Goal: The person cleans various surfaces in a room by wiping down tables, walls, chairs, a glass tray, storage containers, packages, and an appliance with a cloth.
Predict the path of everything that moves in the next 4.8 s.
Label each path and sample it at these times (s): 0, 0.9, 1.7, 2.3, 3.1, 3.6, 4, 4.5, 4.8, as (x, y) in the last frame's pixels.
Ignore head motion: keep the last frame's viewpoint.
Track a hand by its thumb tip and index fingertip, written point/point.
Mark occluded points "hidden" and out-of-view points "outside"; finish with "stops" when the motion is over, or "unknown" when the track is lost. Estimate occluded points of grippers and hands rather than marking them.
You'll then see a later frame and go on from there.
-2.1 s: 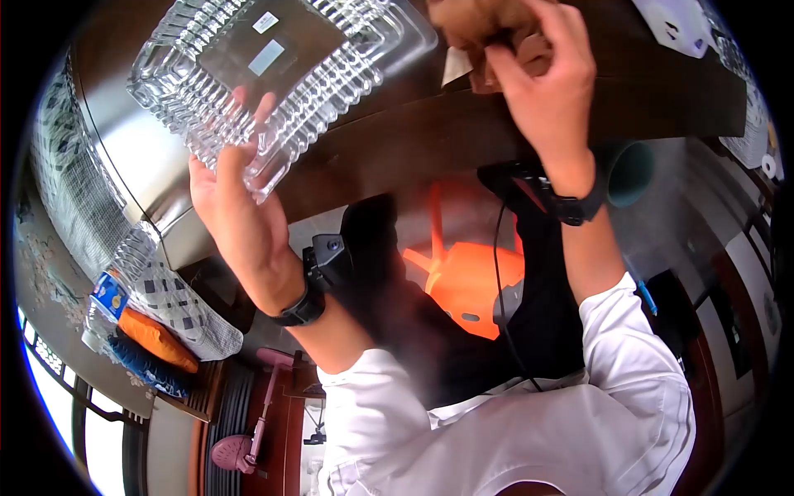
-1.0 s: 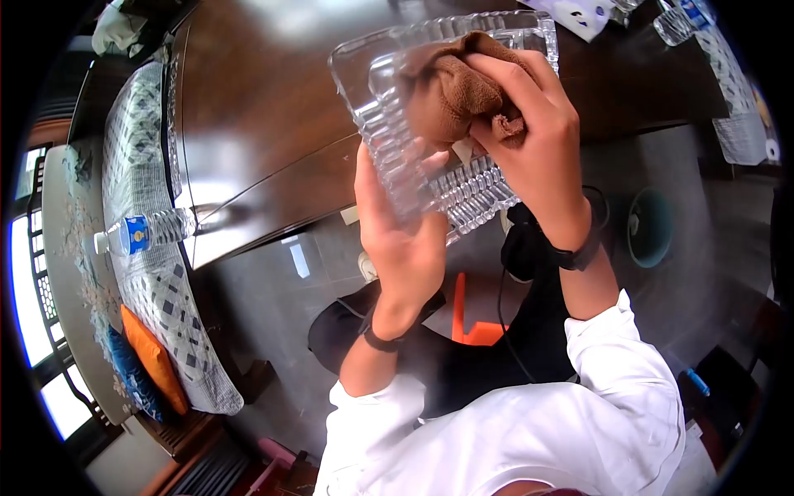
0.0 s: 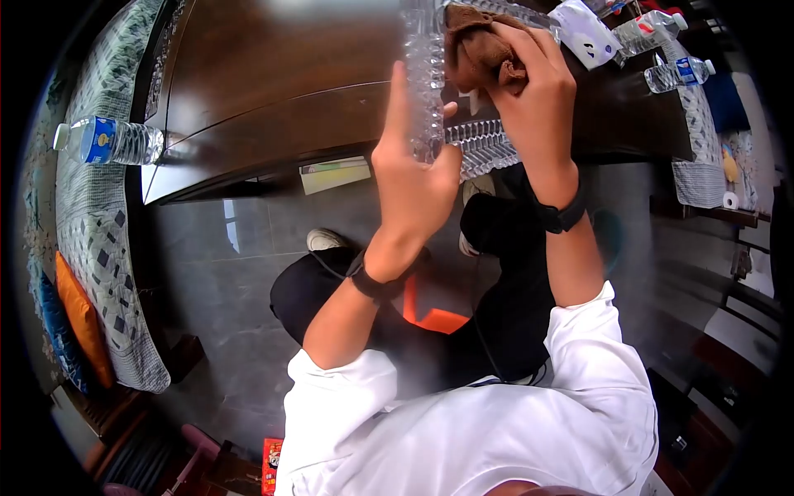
square ribbed glass tray: (465, 77) (418, 55) (404, 47) (417, 68) (456, 90) (420, 150) (355, 150) (364, 124) (378, 153)
brown cloth: (481, 52) (446, 107) (550, 90) (525, 58) (602, 84) (631, 147) (502, 100) (517, 164) (501, 105)
left hand: (445, 144)/(394, 62) (396, 135)/(334, 64) (374, 130)/(302, 59) (378, 150)/(314, 64) (406, 139)/(385, 77) (434, 149)/(441, 148) (446, 115)/(452, 114) (441, 147)/(449, 143) (450, 104)/(457, 106)
right hand: (486, 65)/(494, 26) (483, 122)/(463, 93) (539, 111)/(559, 70) (529, 91)/(543, 45) (561, 91)/(581, 68) (562, 141)/(627, 88) (489, 137)/(528, 90) (506, 183)/(540, 127) (490, 131)/(523, 87)

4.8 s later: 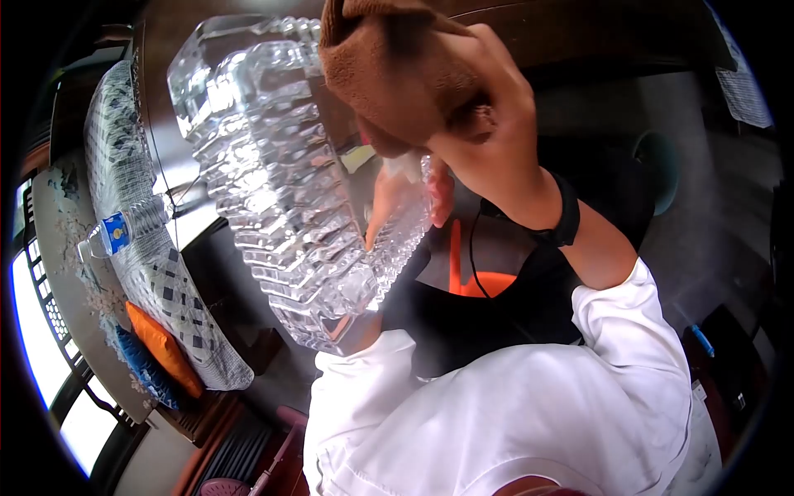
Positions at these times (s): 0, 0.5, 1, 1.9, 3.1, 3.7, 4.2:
square ribbed glass tray: (304, 180) (252, 190) (274, 130) (303, 224) (214, 215) (283, 42) (300, 31)
brown cloth: (397, 77) (356, 282) (357, 280) (415, 42) (365, 202) (502, 14) (505, 22)
left hand: (365, 87)/(383, 81) (364, 180)/(350, 207) (368, 221)/(323, 244) (364, 132)/(349, 86) (265, 147)/(287, 90) (244, 99)/(246, 93) (256, 78)/(256, 79)
right hand: (407, 112)/(407, 41) (377, 273)/(350, 274) (390, 279)/(358, 249) (415, 106)/(427, 33) (375, 213)/(374, 173) (494, 62)/(518, 15) (502, 90)/(504, 19)

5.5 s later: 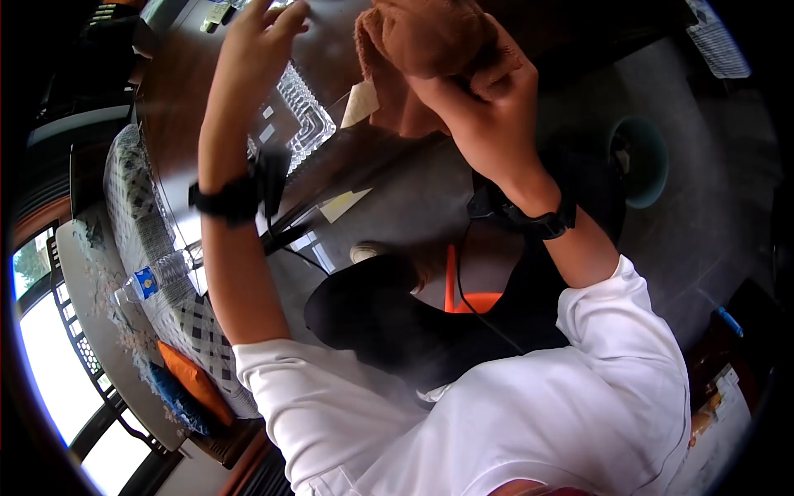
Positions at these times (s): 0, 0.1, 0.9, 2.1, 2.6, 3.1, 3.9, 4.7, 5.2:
brown cloth: (416, 60) (440, 43) (464, 33) hidden hidden (365, 80) (383, 79) (692, 211) (761, 332)
left hand: (288, 8)/outside outside outside unknown
right hand: (408, 74)/(425, 37) (425, 62)/(445, 28) (451, 60)/(469, 14) unknown

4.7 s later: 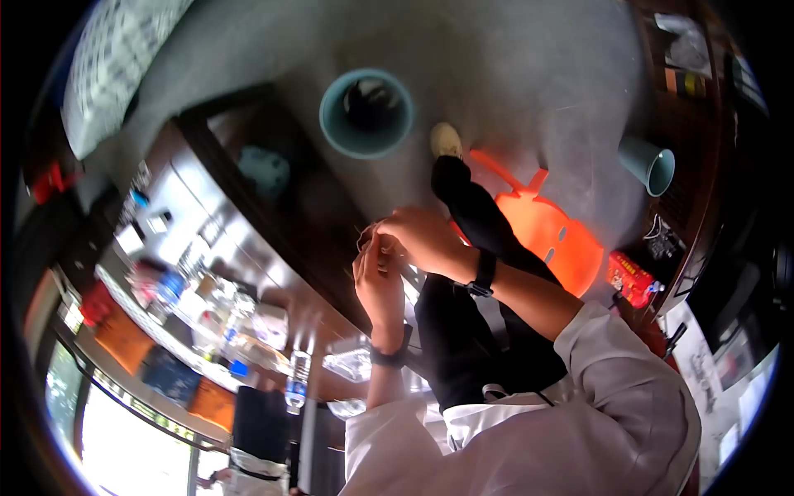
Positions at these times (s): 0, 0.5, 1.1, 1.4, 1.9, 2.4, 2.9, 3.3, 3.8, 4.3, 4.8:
brown cloth: (382, 246) (584, 20) hidden hidden hidden hidden hidden hidden hidden hidden hidden
left hand: (390, 255)/(376, 234) (575, 50)/(561, 2) unknown
right hand: (398, 241)/(379, 233) (603, 35)/outside unknown

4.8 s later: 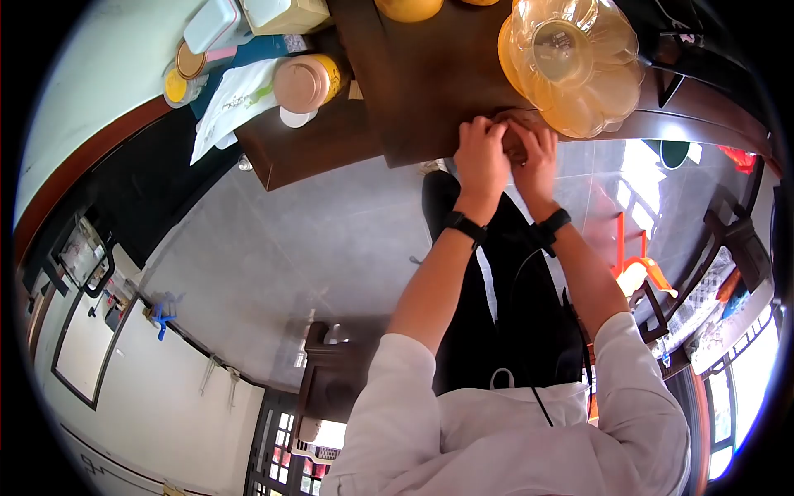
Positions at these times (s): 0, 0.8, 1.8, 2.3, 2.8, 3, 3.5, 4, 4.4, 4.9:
brown cloth: (515, 136) (553, 135) (569, 139) (476, 85) (461, 153) (423, 167) (281, 170) (264, 140) (267, 176) (323, 150)
left hand: (496, 147)/(500, 128) (537, 133)/(542, 110) (556, 153)/(562, 131) (465, 99)/(466, 66) (452, 171)/(450, 146) (415, 183)/(413, 160) (284, 182)/(277, 167) (265, 143)/(261, 128) (271, 185)/(264, 171) (318, 158)/(317, 145)
right hand: (513, 151)/(508, 124) (548, 136)/(548, 116) (571, 152)/(567, 129) (477, 92)/(471, 65) (471, 164)/(455, 141) (432, 177)/(416, 156) (280, 181)/(272, 167) (266, 145)/(257, 131) (270, 185)/(259, 171) (329, 160)/(315, 142)

